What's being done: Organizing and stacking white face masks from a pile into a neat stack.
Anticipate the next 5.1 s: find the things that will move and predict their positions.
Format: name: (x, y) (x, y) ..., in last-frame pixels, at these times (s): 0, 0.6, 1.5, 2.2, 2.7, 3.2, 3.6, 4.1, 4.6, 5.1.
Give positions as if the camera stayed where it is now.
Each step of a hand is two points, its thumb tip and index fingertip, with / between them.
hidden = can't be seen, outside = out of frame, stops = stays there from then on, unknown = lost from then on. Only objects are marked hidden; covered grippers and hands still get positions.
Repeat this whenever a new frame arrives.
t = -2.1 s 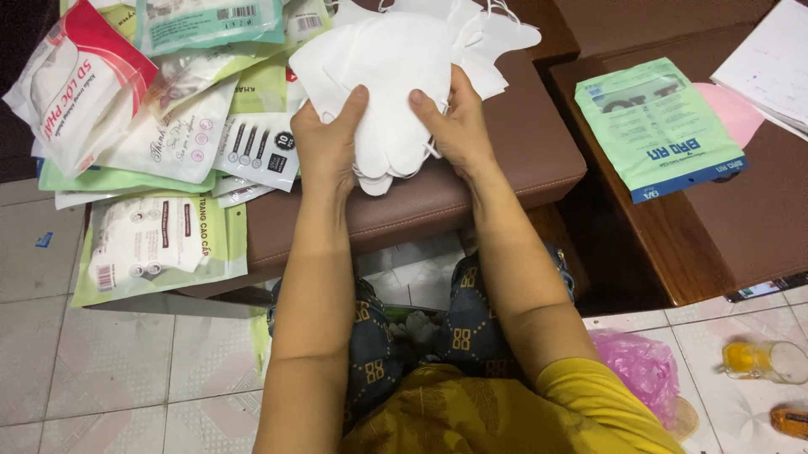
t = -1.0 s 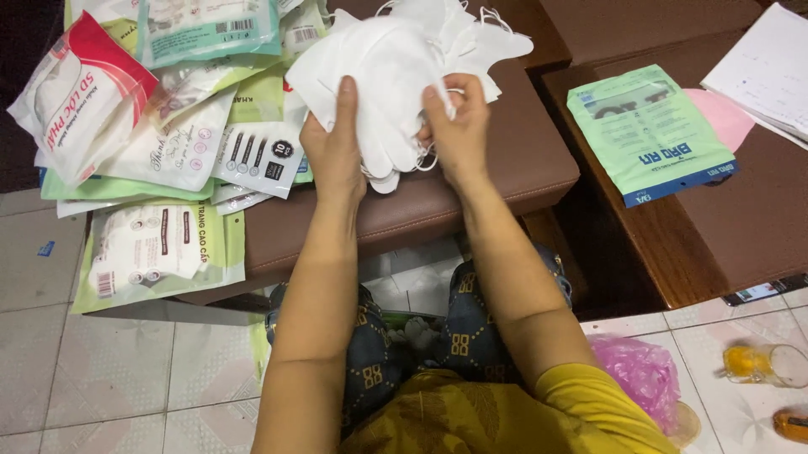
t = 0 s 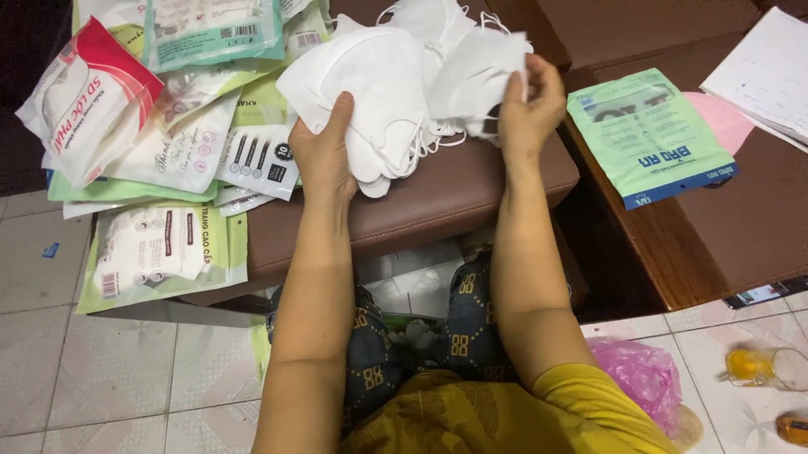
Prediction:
stack of white face masks: (359, 101) (374, 115) (394, 121) (402, 105) (310, 79) (338, 97) (337, 101) (352, 114) (360, 122) (375, 127)
white face mask: (477, 73) (442, 68) (414, 84) (397, 76) hidden hidden hidden hidden hidden hidden
white face mask: hidden hidden hidden hidden (418, 98) (418, 98) (418, 98) (430, 96) (426, 88) (393, 105)
left hand: (344, 102)/(336, 97) (357, 108)/(355, 105) (377, 99)/(382, 101) (399, 96)/(378, 84) (293, 86)/(251, 82) (322, 105)/(253, 48) (325, 106)/(263, 71) (324, 109)/(325, 100) (330, 113)/(324, 106) (351, 117)/(353, 111)
right hand: (516, 79)/(528, 56) (488, 84)/(487, 71) (463, 88)/(471, 75) (491, 78)/(498, 64) (413, 126)/(446, 74) (428, 106)/(456, 76) (429, 114)/(452, 81) (430, 114)/(421, 103) (452, 89)/(454, 73) (405, 117)/(409, 99)

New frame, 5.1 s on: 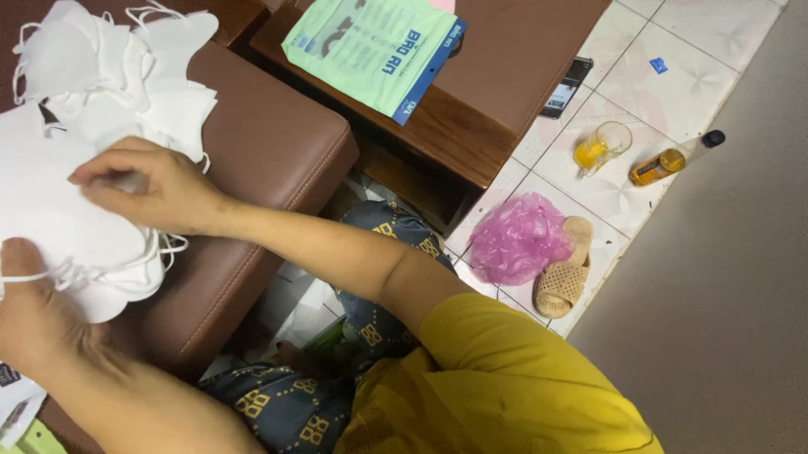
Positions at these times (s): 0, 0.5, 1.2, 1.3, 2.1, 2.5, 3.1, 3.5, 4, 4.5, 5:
stack of white face masks: (69, 233) (78, 209) (79, 180) (79, 200) (39, 241) (40, 240) (37, 239) outside outside (21, 243) outside
white face mask: hidden hidden hidden hidden (100, 153) (100, 153) (100, 153) (117, 142) (118, 131) (9, 207) hidden
left hand: (14, 251)/(22, 237) outside/(28, 191) (1, 301)/(12, 217) (50, 258)/(24, 218) outside outside outside outside outside outside outside
right hand: (90, 201)/(77, 179) (98, 199)/(92, 96) (103, 183)/(88, 86) (90, 208)/(65, 106) (135, 215)/(106, 177) (145, 204)/(136, 191) (138, 192)/(129, 162) (159, 131)/(149, 90) (153, 109)/(149, 92) (70, 196)/(67, 186) (128, 199)/(108, 146)

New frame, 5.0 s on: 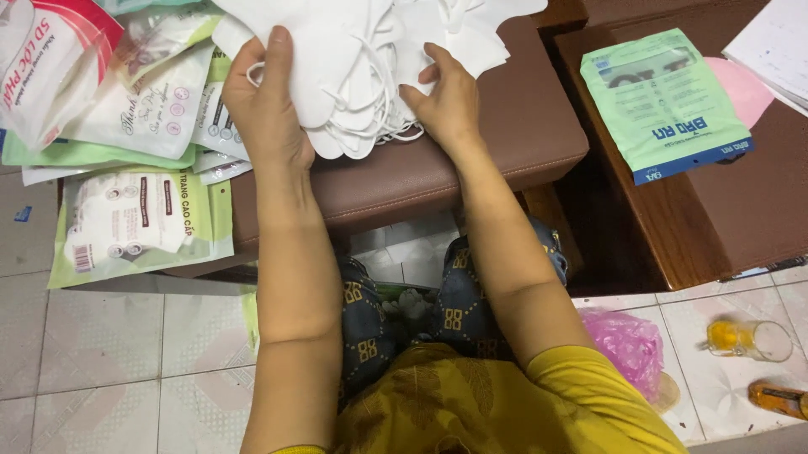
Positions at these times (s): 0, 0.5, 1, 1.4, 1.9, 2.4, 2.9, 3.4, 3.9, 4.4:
stack of white face masks: (316, 63) (307, 62) (344, 78) (285, 55) (306, 54) (336, 64) (281, 54) (300, 59) (310, 55) (314, 50)
white face mask: (414, 57) (442, 41) (366, 56) hidden hidden hidden hidden hidden hidden hidden
left hand: (276, 39)/(281, 43) (279, 40)/(284, 48) (337, 50)/(337, 51) (257, 32)/(260, 26) (280, 35)/(282, 34) (326, 46)/(332, 51) (255, 40)/(248, 37) (275, 49)/(273, 44) (289, 48)/(285, 45) (293, 46)/(287, 41)
right hand: (407, 90)/(430, 47) (485, 39)/(484, 29) (421, 55)/(419, 45) (411, 90)/(427, 57) (423, 90)/(429, 70) (445, 59)/(452, 37) (406, 86)/(425, 57) (429, 91)/(442, 56) (446, 83)/(477, 36) (435, 79)/(463, 27)

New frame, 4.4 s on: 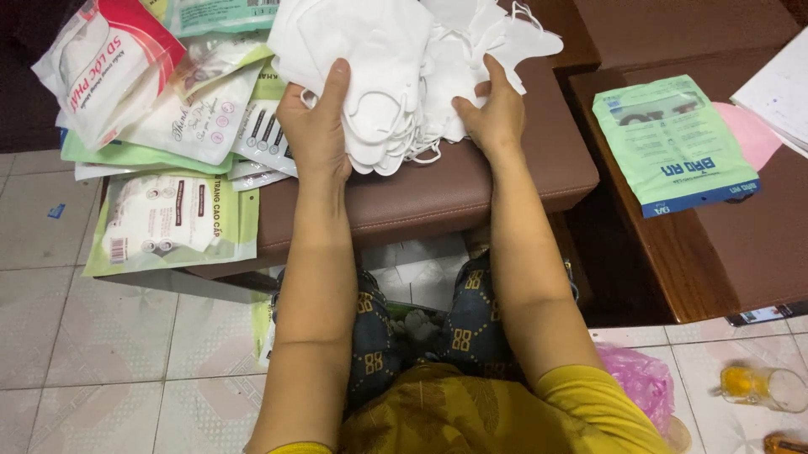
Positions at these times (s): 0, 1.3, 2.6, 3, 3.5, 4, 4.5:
stack of white face masks: (356, 73) (378, 81) (403, 104) (373, 87) (380, 87) stops
white face mask: (449, 82) (427, 89) (364, 95) hidden hidden hidden hidden
white face mask: hidden hidden hidden (469, 84) (475, 86) (499, 56) (389, 65)
left hand: (339, 69)/(332, 64) (357, 87)/(363, 85) (381, 88)/(380, 88) (343, 77)/(344, 72) (351, 82)/(351, 75) (363, 86)/(360, 81) (360, 82)/(350, 77)
right hand: (461, 106)/(489, 60) (488, 84)/(499, 74) (462, 80)/(465, 77) (468, 114)/(496, 84) (478, 111)/(492, 98) (501, 80)/(523, 55) (482, 94)/(503, 69)

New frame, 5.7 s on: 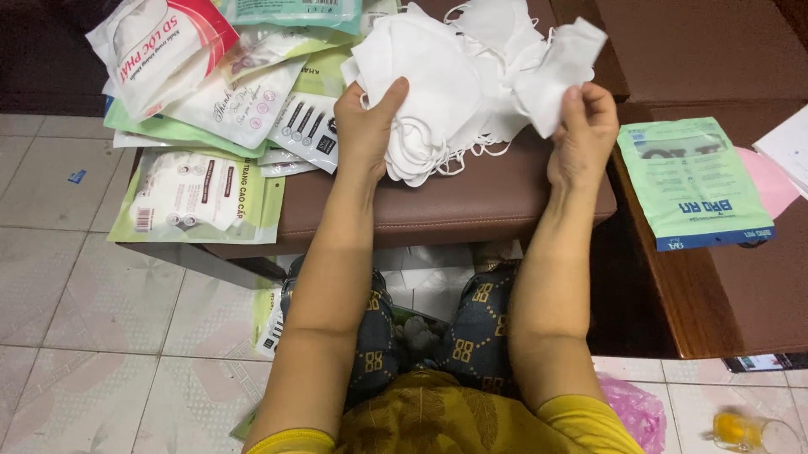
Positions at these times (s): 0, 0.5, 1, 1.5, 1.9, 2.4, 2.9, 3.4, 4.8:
stack of white face masks: (417, 91) (441, 119) (446, 109) (415, 89) (421, 82) (446, 86) (435, 99) (440, 122) (441, 101)
white face mask: (558, 76) (454, 94) (456, 68) hidden hidden hidden hidden hidden hidden
white face mask: hidden hidden hidden hidden hidden (492, 96) (504, 104) (460, 113) hidden
left hand: (400, 88)/(394, 79) (446, 98)/(441, 99) (444, 97)/(430, 78) (399, 94)/(407, 77) (396, 74)/(391, 62) (420, 78)/(419, 66) (405, 86)/(402, 81) (429, 98)/(427, 94) (409, 97)/(415, 77)
right hand: (568, 94)/(574, 89) (472, 122)/(482, 114) (538, 106)/(544, 102) (508, 125)/(531, 103) (473, 122)/(494, 101) (484, 119)/(500, 101) (535, 106)/(540, 97) (491, 105)/(507, 80) (540, 102)/(544, 91)

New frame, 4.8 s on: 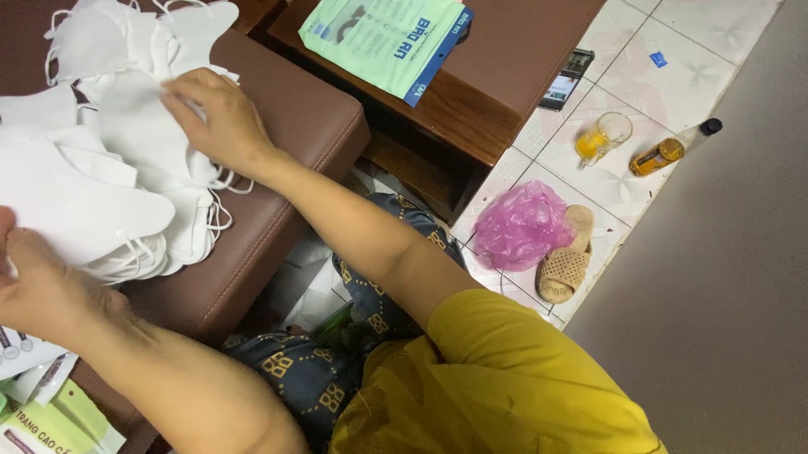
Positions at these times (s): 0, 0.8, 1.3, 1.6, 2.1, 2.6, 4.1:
stack of white face masks: (69, 202) (99, 197) outside outside (37, 207) outside (106, 186)
white face mask: (141, 126) (100, 155) hidden hidden hidden hidden hidden
white face mask: hidden hidden (168, 140) (140, 122) (37, 176) hidden hidden
white face mask: hidden hidden hidden hidden hidden (152, 147) (122, 123)
left hand: (23, 236)/outside (39, 195)/(68, 201) outside outside outside/(6, 210) outside (67, 205)/(45, 189)
right hand: (169, 103)/(165, 88) (148, 117)/(134, 98) (193, 150)/(184, 102) (173, 94)/(168, 79) (130, 144)/(108, 115) (171, 127)/(167, 98) (161, 83)/(150, 74)

